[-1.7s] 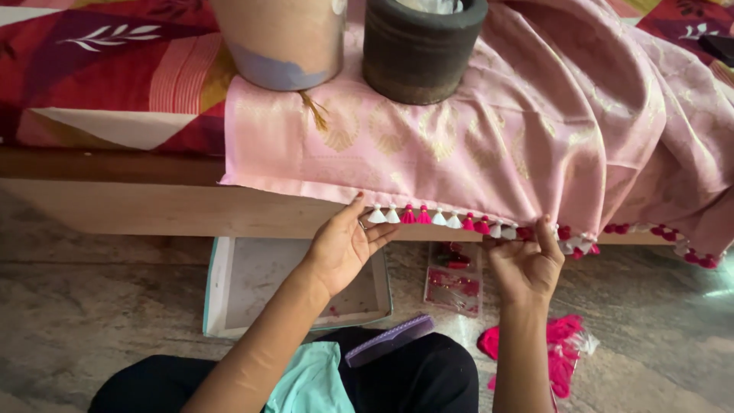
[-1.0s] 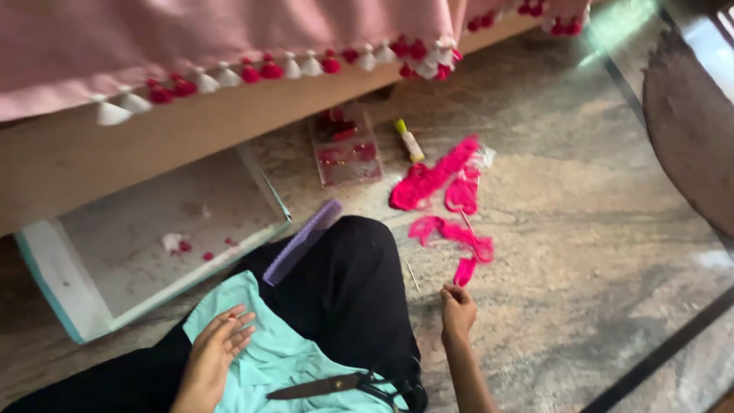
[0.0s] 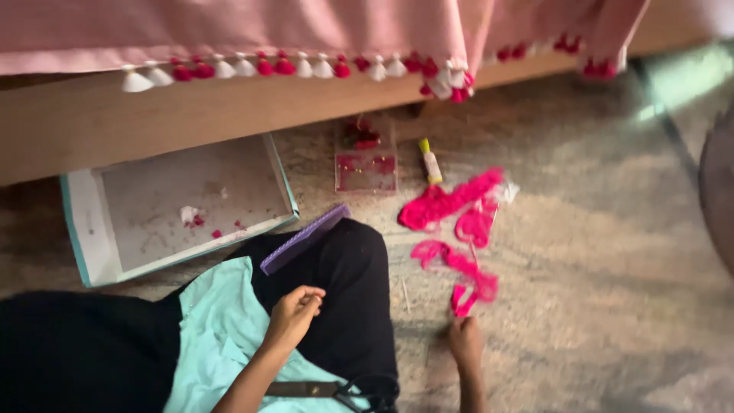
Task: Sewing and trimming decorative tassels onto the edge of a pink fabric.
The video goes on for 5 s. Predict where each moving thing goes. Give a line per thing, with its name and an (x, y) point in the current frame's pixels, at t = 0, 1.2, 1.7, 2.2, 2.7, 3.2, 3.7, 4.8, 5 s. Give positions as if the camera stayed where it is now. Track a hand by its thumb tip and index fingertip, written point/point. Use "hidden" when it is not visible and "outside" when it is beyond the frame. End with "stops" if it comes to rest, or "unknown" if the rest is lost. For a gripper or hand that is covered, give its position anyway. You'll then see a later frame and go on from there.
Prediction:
pink fabric with tassel trim: (321, 29) outside outside (361, 7) (361, 6) (361, 7) (356, 5) (360, 6) (363, 6)
small magenta thread bundle: (462, 302) (200, 208) (187, 165) (192, 169) (185, 170) (179, 168) (178, 169) (175, 172) (166, 169)
left hand: (317, 297)/(323, 295) (151, 112)/(163, 118) (156, 124)/(172, 124) (164, 126)/(179, 134) (151, 122)/(167, 128) (151, 123)/(165, 131) (128, 117)/(144, 120) (140, 117)/(157, 130) (146, 118)/(165, 130)
right hand: (456, 316)/(462, 320) (203, 172)/(200, 166) (195, 143)/(194, 143) (196, 144)/(194, 140) (186, 146)/(189, 147) (179, 143)/(178, 141) (180, 144)/(179, 141) (178, 146)/(177, 141) (166, 138)/(161, 133)

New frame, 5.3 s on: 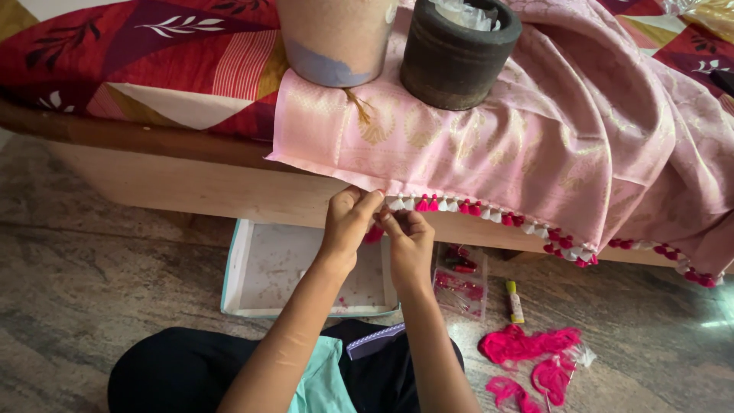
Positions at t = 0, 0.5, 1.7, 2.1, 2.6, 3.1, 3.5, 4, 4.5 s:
pink fabric with tassel trim: (528, 143) (528, 144) (529, 149) (541, 140) (548, 140) (543, 141) (541, 141) (543, 145) (535, 142)
small magenta thread bundle: (374, 234) (375, 234) (377, 224) (383, 237) (406, 205) (396, 217) (395, 197) (401, 203) (393, 215)
left hand: (379, 192)/(383, 200) (379, 191)/(384, 204) (380, 182)/(388, 206) (387, 177)/(394, 197) (405, 207)/(399, 182) (399, 197)/(411, 192) (393, 203)/(408, 195) (399, 201)/(407, 192) (390, 203)/(377, 202)
right hand: (385, 214)/(383, 213) (385, 215)/(385, 213) (389, 205)/(386, 196) (404, 205)/(394, 204) (428, 200)/(429, 197) (416, 176)/(416, 172) (426, 155)/(423, 156) (443, 156)/(440, 154) (389, 260)/(382, 256)

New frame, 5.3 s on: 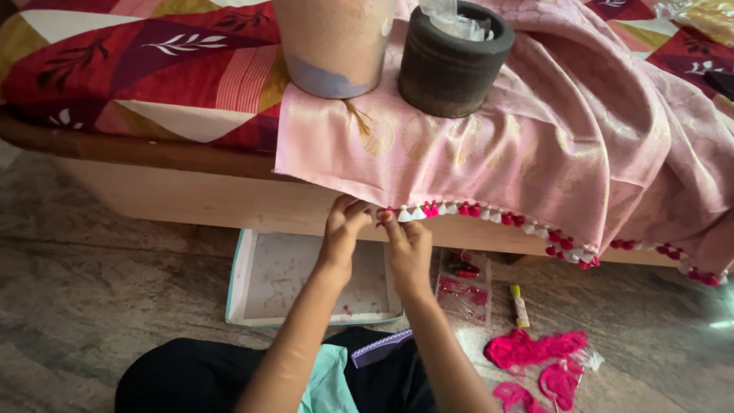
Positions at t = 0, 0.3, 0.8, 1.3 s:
pink fabric with tassel trim: (525, 143) (506, 148) (475, 178) (477, 160)
small magenta thread bundle: (384, 215) (382, 223) (379, 216) (372, 224)
left hand: (366, 215)/(365, 195) (383, 209)/(390, 218) (382, 202)/(390, 205) (375, 207)/(383, 208)
right hand: (387, 215)/(379, 217) (384, 224)/(379, 222) (382, 255)/(383, 248) (374, 340)/(375, 341)

